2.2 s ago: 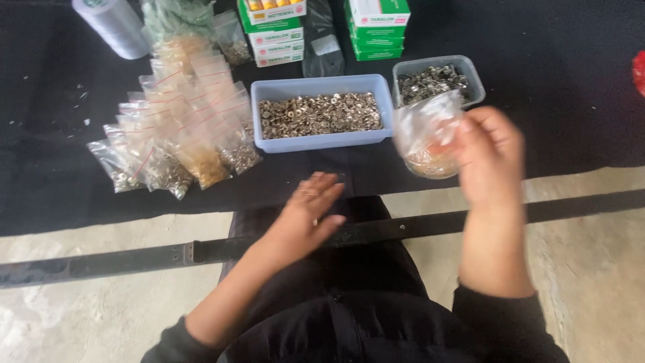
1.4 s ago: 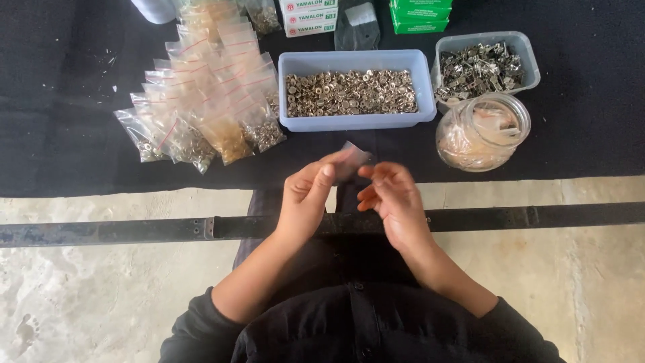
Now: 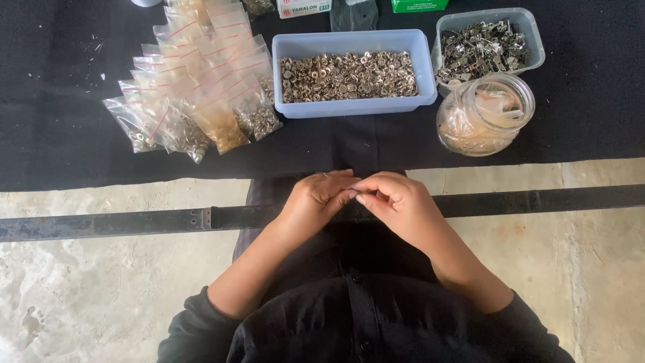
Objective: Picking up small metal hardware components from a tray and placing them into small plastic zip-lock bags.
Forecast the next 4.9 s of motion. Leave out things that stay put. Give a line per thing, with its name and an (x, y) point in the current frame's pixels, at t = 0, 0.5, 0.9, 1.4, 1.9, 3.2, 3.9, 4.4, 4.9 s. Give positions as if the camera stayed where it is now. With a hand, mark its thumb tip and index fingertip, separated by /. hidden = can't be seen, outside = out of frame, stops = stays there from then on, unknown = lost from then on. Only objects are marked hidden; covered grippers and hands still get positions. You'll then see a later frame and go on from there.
small clear zip-lock bag: (353, 192) (342, 209) (333, 223) (330, 214) (330, 211) (326, 61) (336, 67) stops
handful of silver metal snaps: hidden hidden hidden hidden hidden (367, 66) (352, 54) stops
left hand: (361, 192)/(361, 185) (360, 220)/(371, 207) (347, 230)/(365, 206) (339, 216)/(356, 192) (338, 216)/(354, 193) (341, 73)/(331, 43) (340, 82)/(337, 52) stops
right hand: (360, 195)/(356, 184) (360, 217)/(345, 212) (339, 228)/(347, 229) (332, 79)/(314, 73) (346, 93)/(343, 89) (364, 62)/(364, 49) (350, 57)/(349, 43) stops

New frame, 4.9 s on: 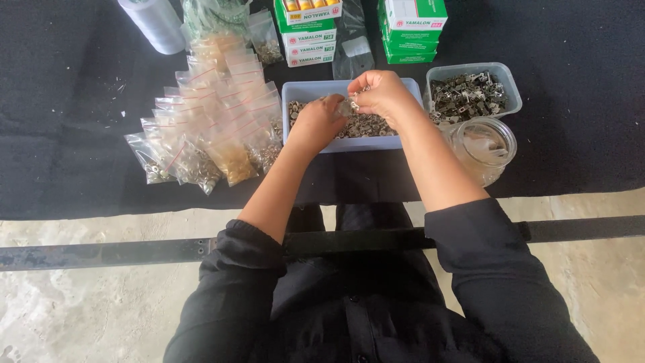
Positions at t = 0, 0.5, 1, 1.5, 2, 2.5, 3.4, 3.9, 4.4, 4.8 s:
handful of silver metal snaps: hidden hidden hidden hidden hidden hidden hidden (369, 112) (362, 100) (355, 97)
right hand: (354, 100)/(350, 88) (353, 102)/(349, 90) (355, 106)/(346, 91) (355, 108)/(345, 92) (357, 107)/(342, 94) (349, 82)/(343, 85) (360, 138)/(354, 123) (378, 126)/(369, 118) (361, 100)/(362, 89) (352, 100)/(355, 87)

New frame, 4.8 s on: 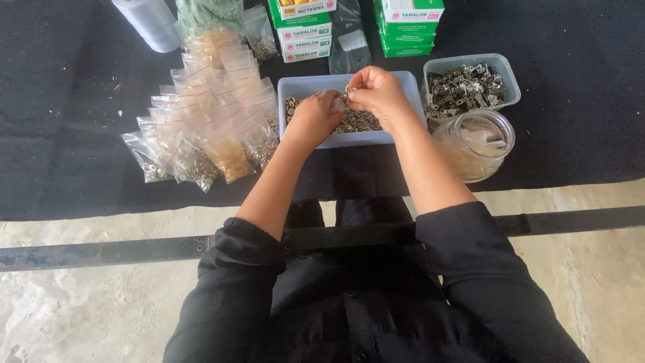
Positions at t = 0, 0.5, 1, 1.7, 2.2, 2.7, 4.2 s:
small clear zip-lock bag: (339, 105) (339, 104) (339, 103) (338, 104) (338, 104) (339, 104) (328, 98)
left hand: (341, 114)/(339, 94) (342, 114)/(338, 95) (340, 115)/(339, 94) (342, 114)/(339, 96) (342, 112)/(339, 94) (342, 111)/(339, 93) (338, 95)/(335, 77)
right hand: (348, 95)/(351, 82) (348, 97)/(351, 87) (348, 99)/(351, 86) (347, 101)/(344, 90) (350, 103)/(343, 88) (350, 99)/(342, 89) (372, 100)/(363, 94)

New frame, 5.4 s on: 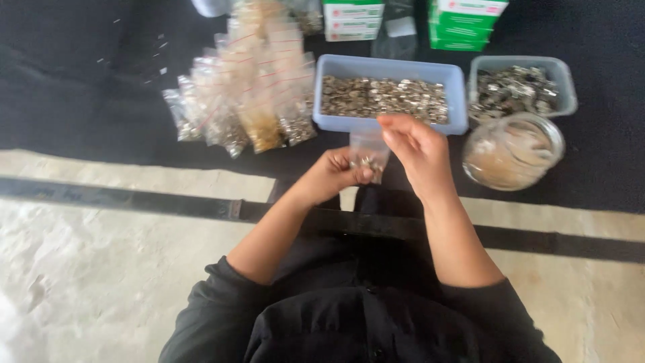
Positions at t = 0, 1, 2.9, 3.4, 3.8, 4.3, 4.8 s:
small clear zip-lock bag: (368, 156) (173, 128) (180, 111) stops
small clear zip-lock bag: hidden hidden hidden hidden hidden (382, 117) (364, 123)
left hand: (376, 174)/(377, 163) (173, 136)/(178, 126) (222, 149)/(197, 124) (200, 116)/(184, 87) (205, 116)/(187, 90) (376, 132)/(377, 129) (347, 126)/(354, 134)
right hand: (383, 131)/(381, 122) (362, 192)/(356, 184) (512, 151)/(511, 131) (509, 144)/(508, 142) unknown

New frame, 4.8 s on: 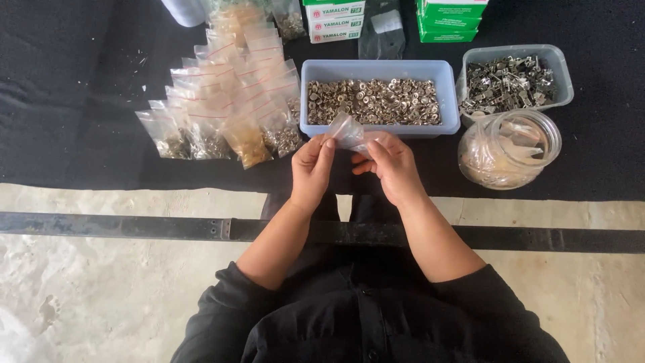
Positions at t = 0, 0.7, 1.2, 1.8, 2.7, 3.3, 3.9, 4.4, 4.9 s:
small clear zip-lock bag: (350, 135) (350, 140) (359, 160) (364, 167) (371, 174) (362, 199) (357, 188) (344, 179) (348, 184)
left hand: (333, 140)/(340, 147) (336, 147)/(342, 155) (358, 160)/(346, 161) (367, 167)/(354, 167) (373, 177)/(365, 170) (373, 215)/(385, 201) (370, 186)/(376, 173) (343, 171)/(363, 158) (351, 175)/(369, 164)
right hand: (372, 141)/(364, 135) (371, 140)/(367, 149) (377, 145)/(376, 136) (375, 165)/(371, 154) (377, 188)/(376, 183) (367, 215)/(354, 202) (380, 161)/(379, 158) (319, 107)/(312, 98) (383, 115)/(382, 110)

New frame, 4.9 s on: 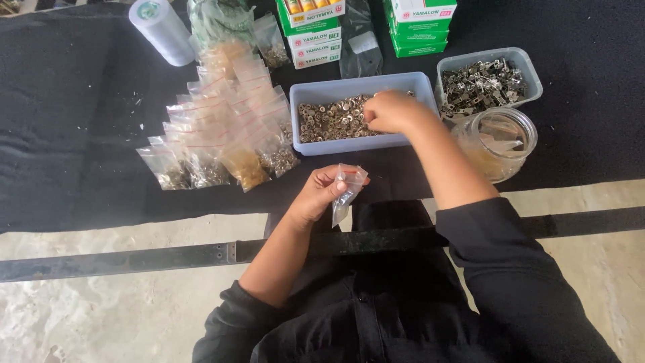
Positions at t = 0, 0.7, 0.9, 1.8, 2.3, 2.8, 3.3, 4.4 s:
small clear zip-lock bag: (346, 193) (339, 181) (329, 109) (350, 104) stops
handful of silver metal snaps: hidden (370, 120) (364, 121) (382, 100) (379, 95) (373, 99) (369, 99) (367, 98)
left hand: (348, 184)/(363, 172) (335, 167)/(352, 156) (326, 104)/(329, 89) (359, 117)/(348, 91) (359, 118)/(349, 95) (360, 119)/(350, 97) stops
right hand: (371, 126)/(369, 122) (371, 135)/(366, 120) (369, 136)/(360, 122) (380, 97)/(378, 86) (377, 92)/(372, 82) (368, 94)/(363, 91) stops

